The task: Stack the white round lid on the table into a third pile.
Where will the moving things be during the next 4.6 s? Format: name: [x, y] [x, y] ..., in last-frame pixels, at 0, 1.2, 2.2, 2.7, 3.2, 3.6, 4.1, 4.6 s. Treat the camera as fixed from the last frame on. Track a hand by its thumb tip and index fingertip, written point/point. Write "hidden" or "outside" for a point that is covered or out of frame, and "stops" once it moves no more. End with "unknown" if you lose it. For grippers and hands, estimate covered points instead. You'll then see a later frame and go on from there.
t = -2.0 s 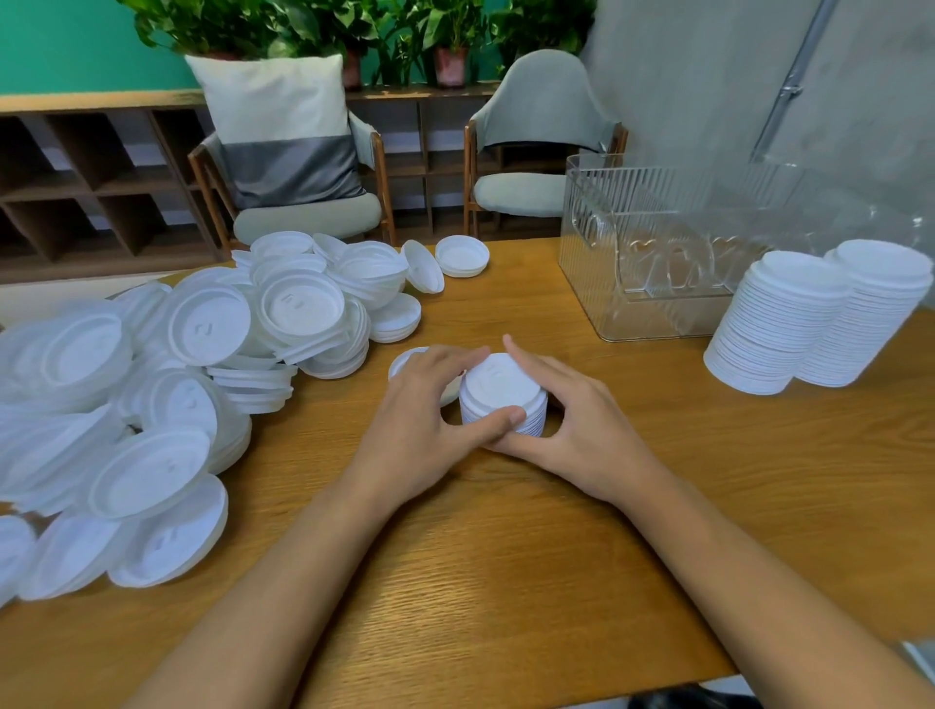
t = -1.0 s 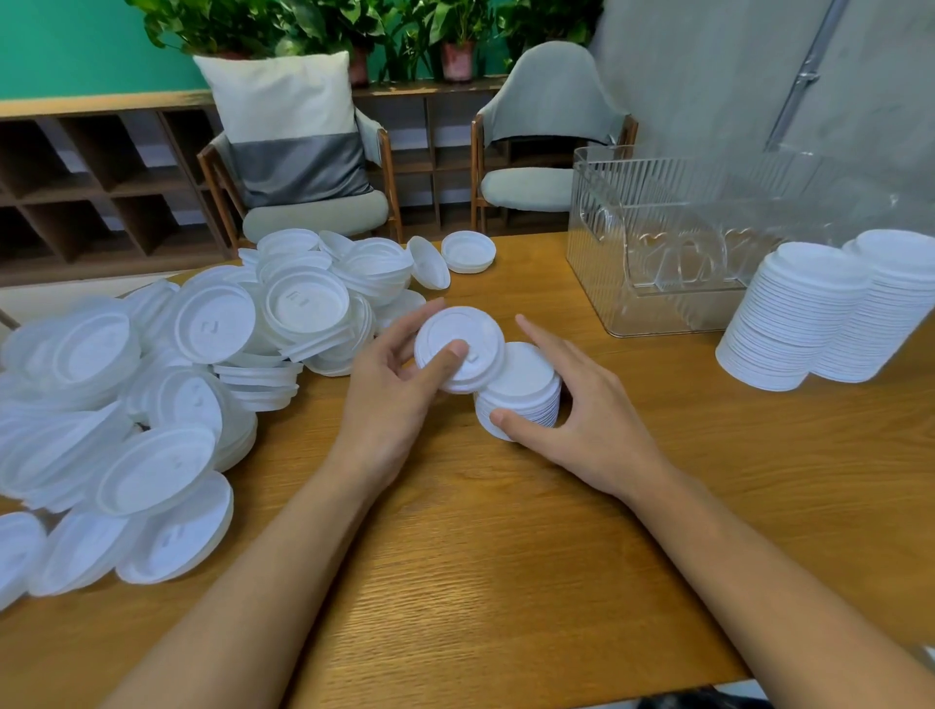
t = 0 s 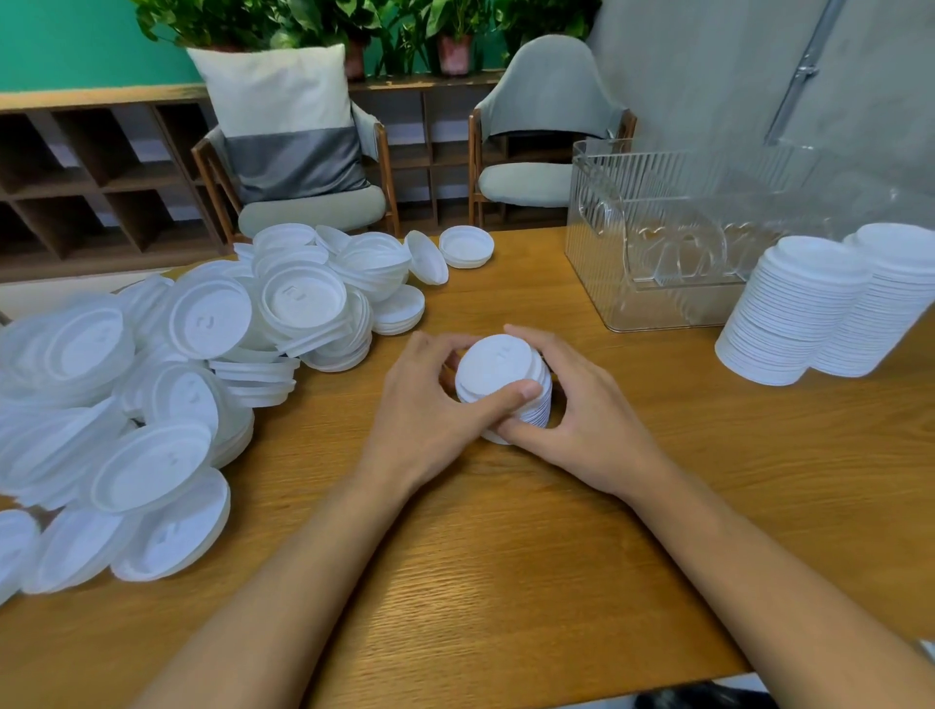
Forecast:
short stack of white lids: [508, 398] [508, 400] [573, 347] [570, 345] [541, 372] [532, 378] [514, 401] [513, 404]
white round lid: [498, 370] [502, 373] [574, 328] [570, 328] [540, 352] [532, 357] hidden hidden
white round lid: [466, 244] [466, 244] [466, 244] [481, 246] [446, 339] [452, 332] [489, 354] [493, 368]
left hand: [533, 392]/[495, 347] [540, 390]/[502, 347] [473, 299]/[490, 258] [484, 276]/[494, 259] [444, 378]/[465, 354] [453, 346]/[448, 322] [480, 353]/[472, 348] [516, 390]/[483, 319]
right hand: [490, 425]/[505, 328] [495, 431]/[508, 328] [547, 366]/[582, 297] [543, 366]/[578, 297] [517, 399]/[539, 320] [508, 401]/[529, 326] [493, 422]/[506, 316] [493, 427]/[505, 323]

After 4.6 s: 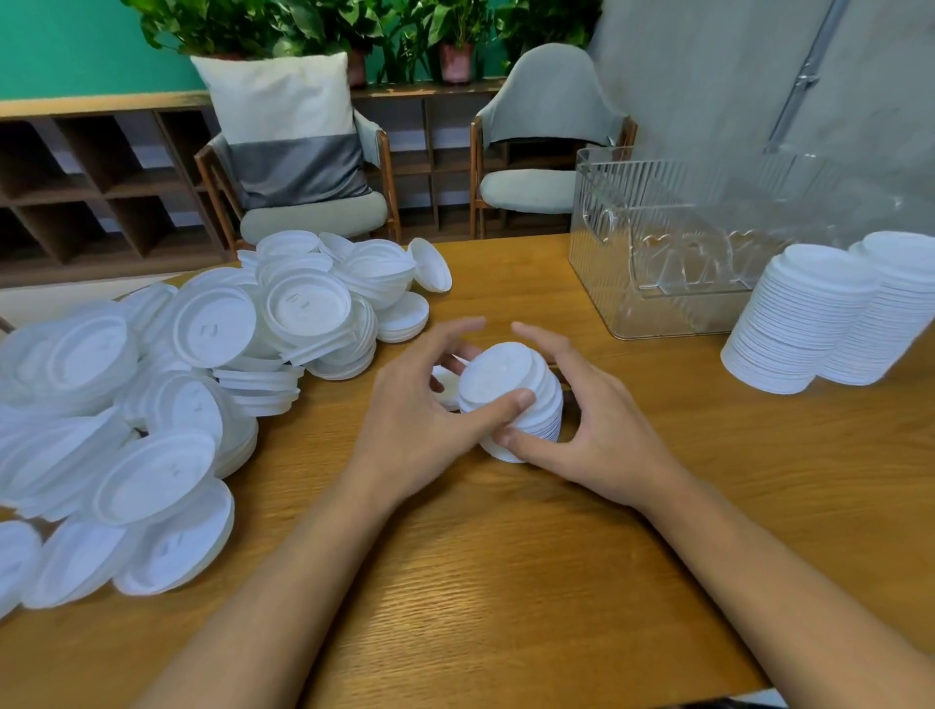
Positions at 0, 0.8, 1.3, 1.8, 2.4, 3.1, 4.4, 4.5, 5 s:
short stack of white lids: [520, 414] [513, 412] [512, 408] [525, 398] [525, 397] [514, 416] [540, 378] [548, 375] [549, 372]
white round lid: [503, 379] [506, 381] [511, 386] [524, 376] [528, 375] hidden hidden hidden hidden
white round lid: [446, 386] [446, 386] [446, 386] [452, 375] [452, 341] [506, 385] [547, 357] [555, 354] [563, 345]
left hand: [523, 399]/[490, 327] [540, 399]/[502, 348] [536, 420]/[504, 358] [475, 382]/[462, 358] [453, 361]/[422, 317] [484, 365]/[480, 324] [466, 363]/[470, 331] [452, 361]/[467, 329] [454, 320]/[441, 313]
right hand: [499, 436]/[512, 331] [496, 439]/[505, 345] [498, 449]/[506, 340] [507, 426]/[521, 335] [503, 421]/[520, 335] [493, 434]/[501, 344] [517, 399]/[551, 314] [523, 394]/[558, 312] [524, 392]/[559, 308]

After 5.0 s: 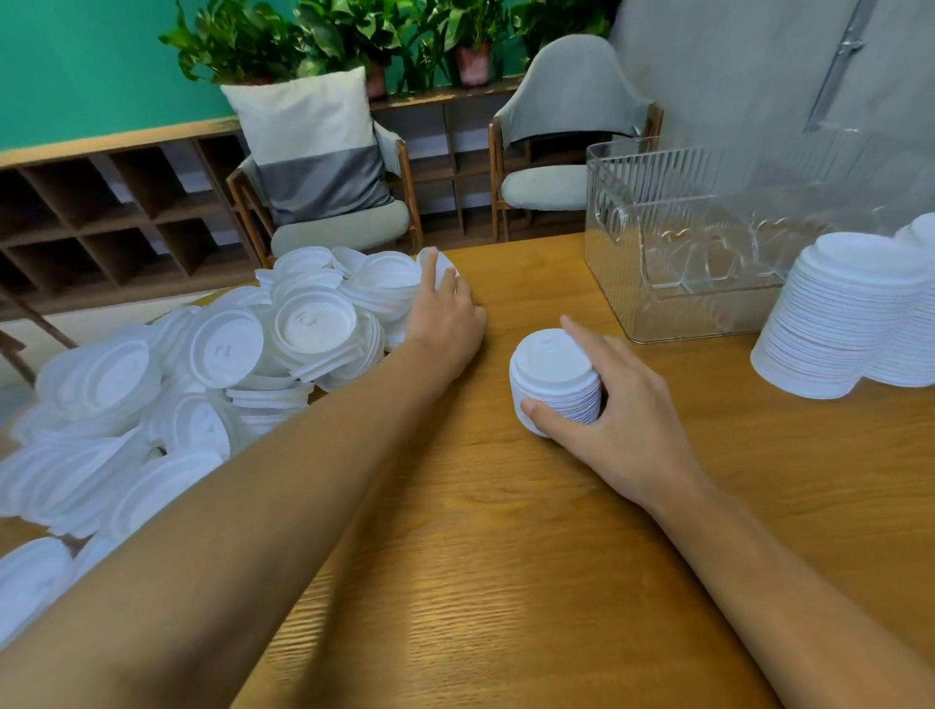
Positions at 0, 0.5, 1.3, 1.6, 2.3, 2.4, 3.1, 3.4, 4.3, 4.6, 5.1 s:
short stack of white lids: [555, 383] [553, 384] [517, 415] [517, 418] [516, 418] [514, 416] [512, 411] [515, 410] [453, 419] [489, 408] [510, 413]
white round lid: [440, 269] [457, 299] [498, 373] [495, 382] [501, 380] [498, 382] [505, 387] [508, 386] [435, 397] [476, 386] [500, 389]
white round lid: [314, 323] [314, 323] [314, 323] [314, 323] [314, 323] [314, 323] [314, 323] [314, 323] [313, 321] [368, 343] [408, 363]
small bunch of white lids: hidden hidden hidden hidden hidden hidden hidden hidden hidden [295, 355] [342, 356]
left hand: [464, 329]/[452, 322] [459, 326]/[478, 319] [485, 358]/[484, 352] [496, 408]/[506, 333] [521, 404]/[499, 333] [535, 396]/[499, 353] [528, 415]/[502, 353] [534, 417]/[502, 359] [336, 390]/[355, 353] [391, 401]/[402, 382] [415, 414]/[417, 401]
right hand: [529, 405]/[565, 315] [526, 406]/[563, 316] [501, 434]/[507, 342] [501, 436]/[510, 343] [500, 439]/[515, 334] [500, 440]/[514, 337] [498, 450]/[510, 341] [499, 450]/[515, 344] [442, 456]/[443, 352] [478, 445]/[477, 345] [491, 443]/[501, 348]

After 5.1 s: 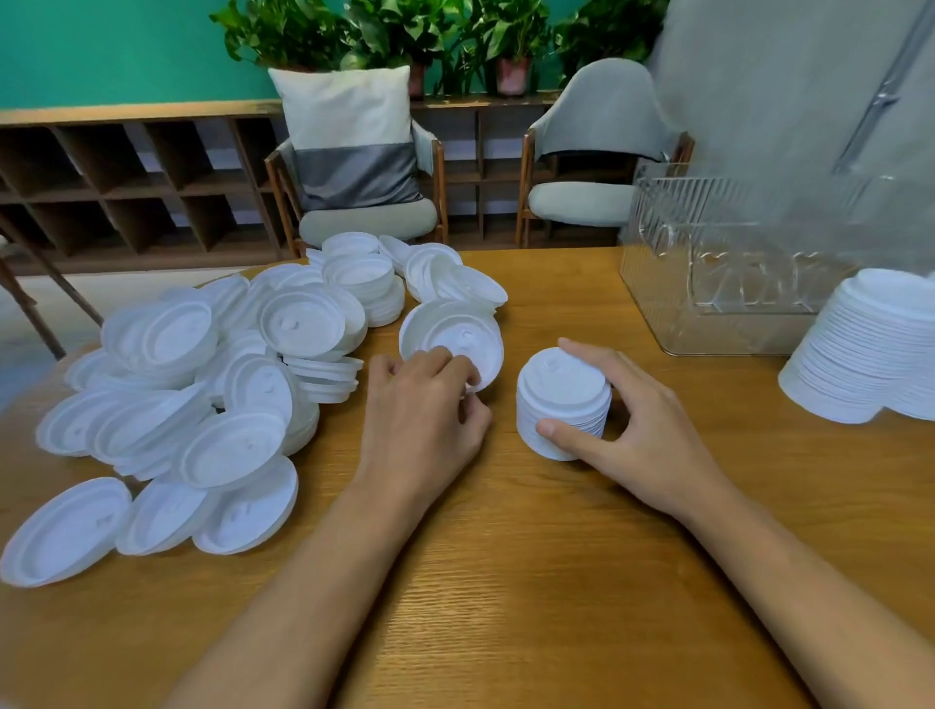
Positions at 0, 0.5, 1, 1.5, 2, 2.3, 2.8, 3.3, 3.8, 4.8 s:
short stack of white lids: [562, 403] [586, 408] [605, 414] [605, 413] [606, 413] [605, 414] [595, 415] [594, 414] [601, 409] [587, 428]
white round lid: [562, 379] [587, 383] [606, 388] [606, 387] [615, 389] hidden hidden hidden hidden hidden
white round lid: [463, 349] [491, 356] [519, 382] [520, 369] [565, 351] [600, 375] [601, 382] [599, 389] [607, 383] [606, 402]
white round lid: hidden hidden hidden [561, 401] [561, 401] [561, 401] [561, 401] [561, 401] [531, 396] [573, 373]
left hand: [464, 398]/[468, 386] [490, 404]/[498, 391] [508, 419]/[507, 413] [507, 394]/[517, 356] [530, 335]/[532, 302] [580, 366]/[572, 357] [615, 420]/[583, 343] [616, 427]/[582, 354] [522, 414]/[518, 411] [507, 363]/[518, 335]
right hand: [544, 429]/[556, 343] [567, 433]/[579, 350] [583, 438]/[600, 354] [584, 438]/[600, 355] [581, 428]/[614, 329] [582, 429]/[609, 336] [579, 438]/[606, 331] [576, 447]/[594, 347] [579, 438]/[603, 342] [568, 442]/[592, 332]

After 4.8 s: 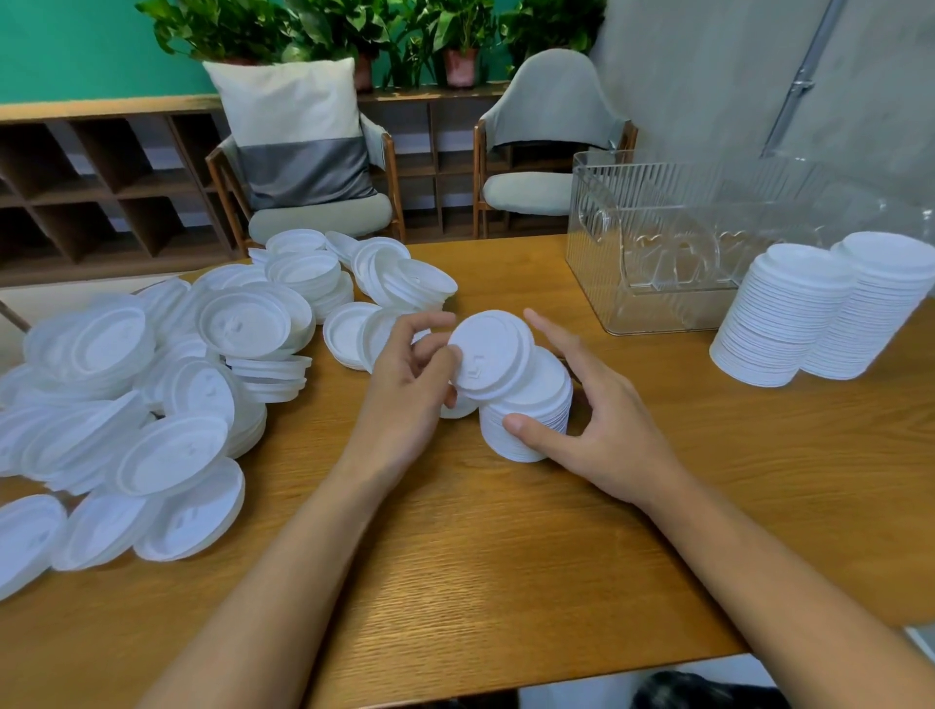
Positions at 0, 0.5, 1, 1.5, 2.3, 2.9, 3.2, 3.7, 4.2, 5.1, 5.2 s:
short stack of white lids: [526, 408] [521, 413] [519, 411] [517, 407] [538, 388] [530, 395] [521, 399] [518, 396] [516, 394] [485, 377] [486, 377]
white round lid: [491, 352] [508, 371] [511, 373] [517, 380] [544, 362] [546, 367] hidden hidden hidden hidden hidden
white round lid: [457, 405] [457, 405] [457, 405] [457, 405] [468, 346] [496, 345] [517, 363] [515, 367] [492, 364] [448, 336] [449, 337]
white round lid: [389, 336] [389, 336] [389, 336] [389, 336] [389, 336] [389, 336] [389, 336] [389, 336] [381, 338] [377, 309] [371, 294]
left hand: [449, 350]/[459, 322] [521, 384]/[496, 318] [525, 397]/[487, 309] [523, 415]/[497, 332] [451, 361]/[465, 340] [453, 336]/[453, 297] [503, 356]/[503, 330] [528, 393]/[507, 333] [410, 390]/[413, 361] [404, 340]/[388, 305] [389, 327]/[362, 279]
right hand: [509, 422]/[527, 315] [504, 429]/[517, 329] [503, 430]/[517, 333] [507, 447]/[514, 339] [523, 413]/[538, 329] [514, 405]/[540, 308] [507, 413]/[524, 321] [504, 429]/[521, 326] [501, 429]/[516, 327] [473, 399]/[488, 314] [475, 394]/[489, 313]

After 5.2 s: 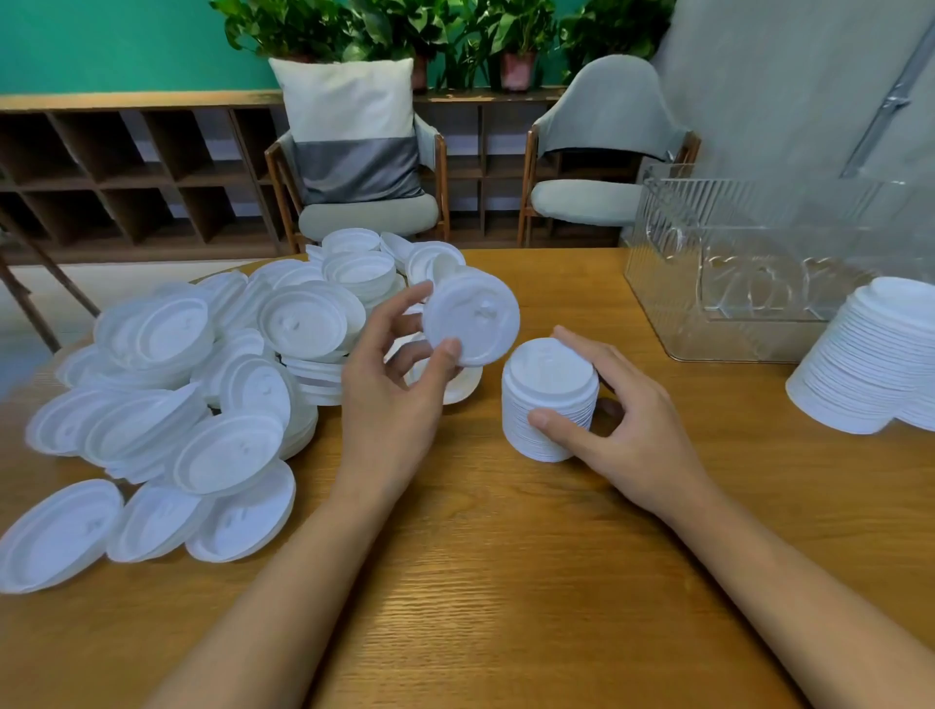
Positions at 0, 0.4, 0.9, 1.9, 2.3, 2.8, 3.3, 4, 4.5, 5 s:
short stack of white lids: [549, 399] [543, 407] [539, 407] [553, 399] [554, 398] [554, 399] [540, 422] [536, 417] [536, 415] [564, 396]
white round lid: [470, 317] [543, 368] [544, 372] [557, 372] [559, 372] [561, 371] hidden hidden hidden hidden
white round lid: [450, 376] [450, 376] [450, 376] [448, 363] [470, 373] [480, 331] [543, 383] [557, 386] [553, 391] [578, 375]
left hand: [454, 340]/[430, 288] [527, 377]/[518, 353] [559, 396]/[525, 330] [482, 406]/[480, 382] [466, 415]/[486, 381] [435, 325]/[435, 301] [497, 350]/[508, 348] [564, 400]/[535, 346] [572, 411]/[538, 349] [499, 423]/[486, 394]
right hand: [538, 418]/[556, 331] [531, 423]/[555, 322] [526, 434]/[555, 316] [537, 428]/[559, 331] [538, 427]/[559, 334] [542, 410]/[558, 332] [529, 431]/[543, 336] [528, 437]/[542, 333] [530, 448]/[542, 344] [544, 420]/[569, 329]

